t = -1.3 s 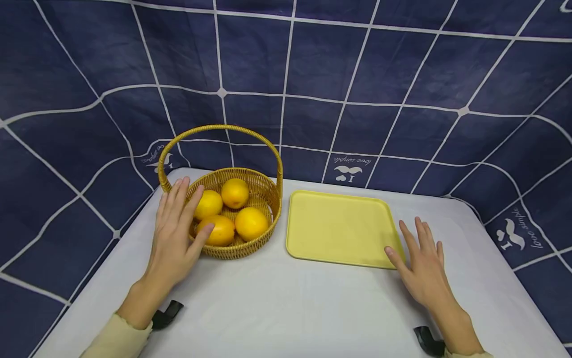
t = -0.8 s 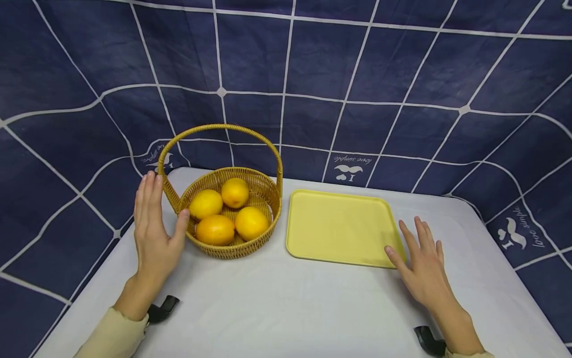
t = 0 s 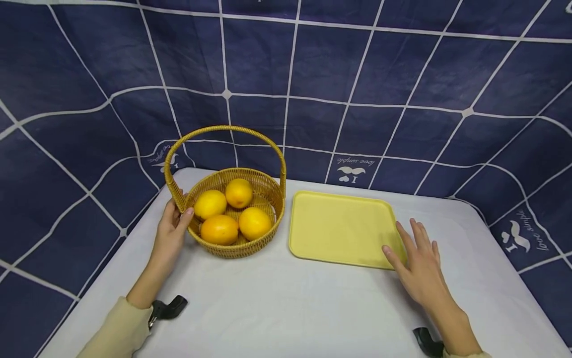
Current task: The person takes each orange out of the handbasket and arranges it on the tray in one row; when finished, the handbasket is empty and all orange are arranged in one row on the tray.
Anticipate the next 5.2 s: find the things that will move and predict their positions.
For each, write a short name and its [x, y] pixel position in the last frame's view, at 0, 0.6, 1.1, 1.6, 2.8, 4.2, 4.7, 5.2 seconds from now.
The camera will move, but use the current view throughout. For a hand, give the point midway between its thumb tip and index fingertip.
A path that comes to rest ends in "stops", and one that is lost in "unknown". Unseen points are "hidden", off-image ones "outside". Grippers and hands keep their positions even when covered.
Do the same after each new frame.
orange: [255, 224] [255, 224] [255, 224] [255, 224] [258, 208] [304, 208] stops
right hand: [391, 238] [338, 224] [291, 218] [252, 213] [249, 207] [300, 201] [304, 198] [304, 196]

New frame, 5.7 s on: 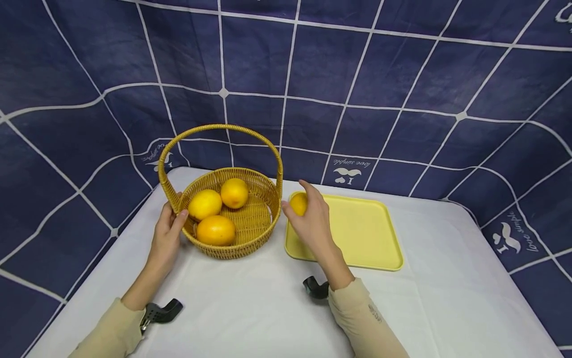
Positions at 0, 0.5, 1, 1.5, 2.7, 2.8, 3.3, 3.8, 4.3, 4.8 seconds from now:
darker orange: [215, 231] [215, 231] [215, 231] [215, 231] [213, 230] [213, 230] [217, 223] [227, 212] [276, 207] [319, 192]
right hand: [289, 191] [276, 192] [261, 201] [243, 214] [201, 230] [202, 230] [206, 222] [218, 210] [270, 205] [318, 188]

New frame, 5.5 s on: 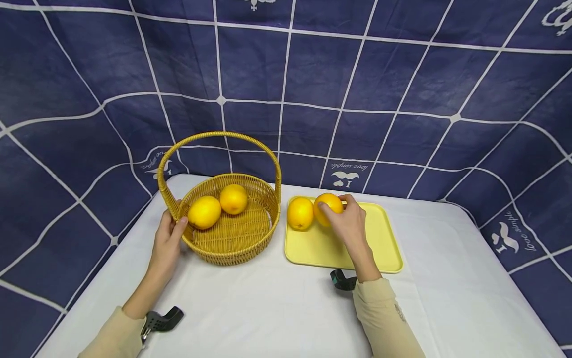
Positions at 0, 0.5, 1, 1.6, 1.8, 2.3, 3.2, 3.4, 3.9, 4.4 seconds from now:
right hand: [328, 202] [327, 210] [328, 208] [327, 199] [325, 198] [315, 195] [307, 195] [306, 195] [306, 196] [301, 197]

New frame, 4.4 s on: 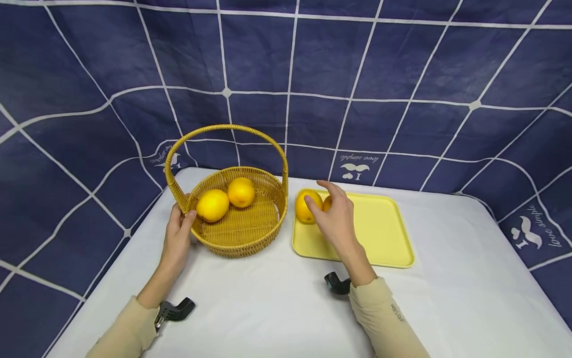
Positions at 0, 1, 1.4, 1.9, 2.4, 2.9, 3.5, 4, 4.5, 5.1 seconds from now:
orange: [212, 205] [212, 205] [212, 206] [211, 205] [207, 215] [216, 214] [267, 210] [325, 196] [362, 191] [367, 203]
right hand: [309, 190] [233, 203] [214, 205] [201, 202] [194, 215] [206, 216] [259, 207] [320, 191] [358, 186] [364, 199]

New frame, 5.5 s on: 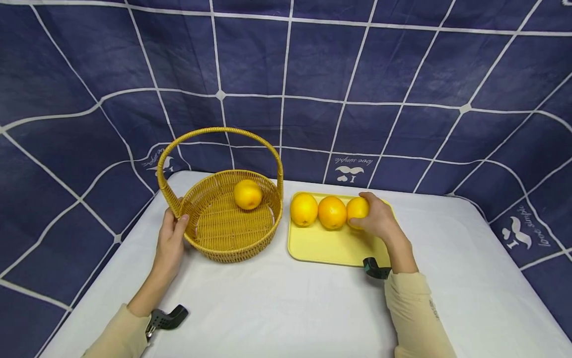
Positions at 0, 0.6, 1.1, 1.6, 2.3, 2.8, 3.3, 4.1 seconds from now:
orange: [248, 194] [248, 194] [248, 194] [248, 194] [248, 194] [248, 194] [246, 195] [234, 204]
right hand: [355, 207] [354, 198] [344, 191] [315, 201] [285, 212] [249, 203] [243, 188] [224, 203]

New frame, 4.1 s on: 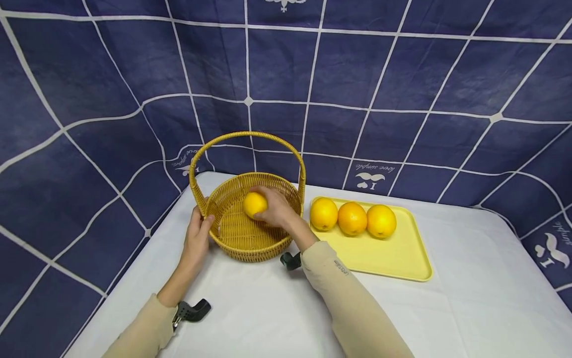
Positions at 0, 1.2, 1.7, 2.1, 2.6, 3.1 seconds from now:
orange: [256, 205] [287, 210] [343, 205] [394, 205] [420, 211] [410, 224]
right hand: [247, 204] [275, 208] [337, 199] [394, 195] [422, 204] [412, 218]

